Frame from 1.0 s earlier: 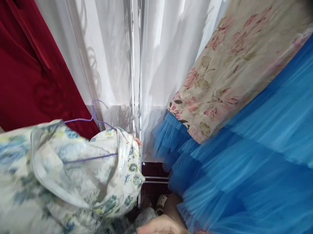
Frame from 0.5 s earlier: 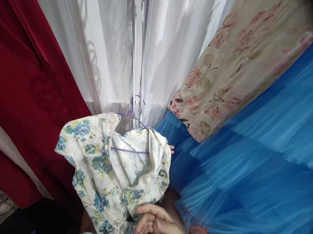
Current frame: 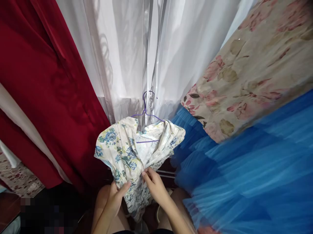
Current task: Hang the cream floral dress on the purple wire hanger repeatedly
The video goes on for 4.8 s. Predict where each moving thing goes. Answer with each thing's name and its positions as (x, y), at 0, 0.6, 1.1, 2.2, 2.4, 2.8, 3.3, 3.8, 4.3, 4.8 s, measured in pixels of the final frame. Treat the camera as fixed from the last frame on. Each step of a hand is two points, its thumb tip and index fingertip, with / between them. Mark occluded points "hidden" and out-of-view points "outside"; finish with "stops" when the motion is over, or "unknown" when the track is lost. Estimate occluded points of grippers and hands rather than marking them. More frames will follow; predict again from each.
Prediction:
cream dress with blue flowers: (134, 159) (135, 160) (140, 154) (136, 145) (142, 144) (158, 174) (178, 197) (152, 167) (140, 152) (143, 159)
left hand: (127, 179)/(128, 168) (123, 174)/(113, 168) (146, 186)/(148, 187) (98, 110)/(101, 112) (101, 127)/(101, 130) (153, 152)/(154, 155) (174, 194)/(174, 183) (129, 156)/(128, 160) (114, 117)/(116, 115) (122, 119)/(121, 119)
right hand: (143, 173)/(143, 177) (146, 178)/(149, 185) (147, 146)/(145, 150) (139, 149)/(141, 154) (140, 155)/(141, 159) (152, 185)/(151, 174) (189, 172)/(186, 179) (164, 127)/(162, 132) (163, 129)/(160, 132) (188, 139)/(181, 141)

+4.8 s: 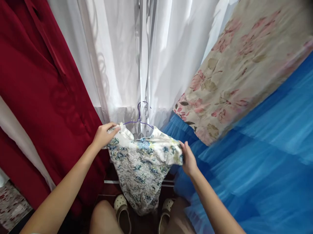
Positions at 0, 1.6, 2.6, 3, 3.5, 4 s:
cream dress with blue flowers: (141, 164) (143, 169) (154, 160) (147, 157) (147, 160) (149, 150)
purple wire hanger: (139, 127) (149, 132) (151, 128) stops
left hand: (119, 127)/(118, 127) (121, 166)/(125, 159) (149, 192)/(150, 185) (149, 194)/(151, 192) (149, 142)/(153, 137) (107, 135)/(109, 135)
right hand: (180, 142)/(174, 144) (178, 158)/(176, 138) (149, 185)/(148, 189) (156, 148)/(155, 153) (154, 140)/(156, 146) (148, 159)/(152, 163)

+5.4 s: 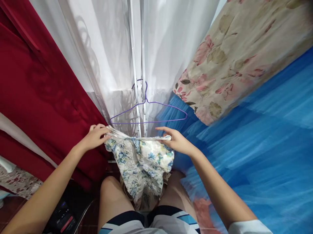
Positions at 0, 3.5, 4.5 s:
cream dress with blue flowers: (142, 164) (127, 150) (137, 140)
purple wire hanger: (147, 112) hidden (132, 110)
right hand: (161, 141)/(155, 131) (138, 156)/(140, 162) (140, 120)/(140, 127)

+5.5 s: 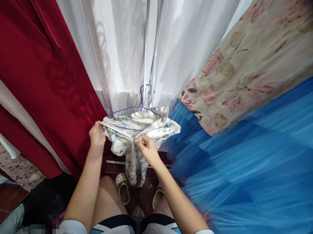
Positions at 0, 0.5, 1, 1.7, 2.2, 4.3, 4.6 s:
cream dress with blue flowers: (137, 138) (153, 161) (165, 180) (143, 150) (147, 143) (138, 150) (142, 149)
left hand: (99, 122)/(101, 123) (150, 152)/(153, 154) (153, 168)/(157, 170) (110, 141)/(114, 144) (116, 108)/(121, 105) unknown
right hand: (136, 141)/(141, 146) (147, 164)/(146, 157) (175, 153)/(174, 159) (158, 121)/(154, 121) (160, 120)/(157, 124) (181, 132)/(182, 109) (166, 148)/(168, 124)

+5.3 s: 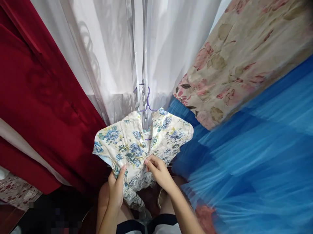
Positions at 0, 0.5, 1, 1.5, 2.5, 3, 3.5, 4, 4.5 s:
cream dress with blue flowers: (139, 148) (155, 143) (144, 148) (143, 139) (162, 149) (184, 175) (157, 167) (136, 154) (148, 149)
left hand: (123, 167)/(119, 163) (151, 167)/(152, 169) (140, 142)/(141, 132) (100, 115)/(105, 118) (170, 139)/(172, 144) (171, 175)/(173, 167) (131, 165)/(131, 167) (117, 125)/(121, 121) (116, 122)/(118, 120)
right hand: (146, 161)/(147, 168) (150, 152)/(150, 158) (147, 126)/(147, 132) (146, 135)/(150, 141) (163, 139)/(165, 139) (184, 146)/(175, 149) (168, 134)/(170, 139) (154, 136)/(152, 138) (174, 122)/(173, 123)

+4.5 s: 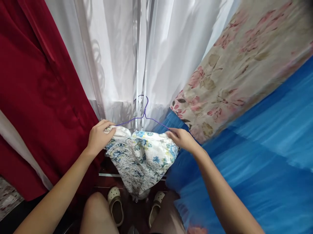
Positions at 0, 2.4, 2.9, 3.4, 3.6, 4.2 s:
cream dress with blue flowers: (142, 157) hidden hidden (122, 166) (122, 164) (132, 154)
purple wire hanger: (146, 125) hidden hidden (135, 126) stops
right hand: (168, 133)/(167, 134) outside/(165, 189) unknown

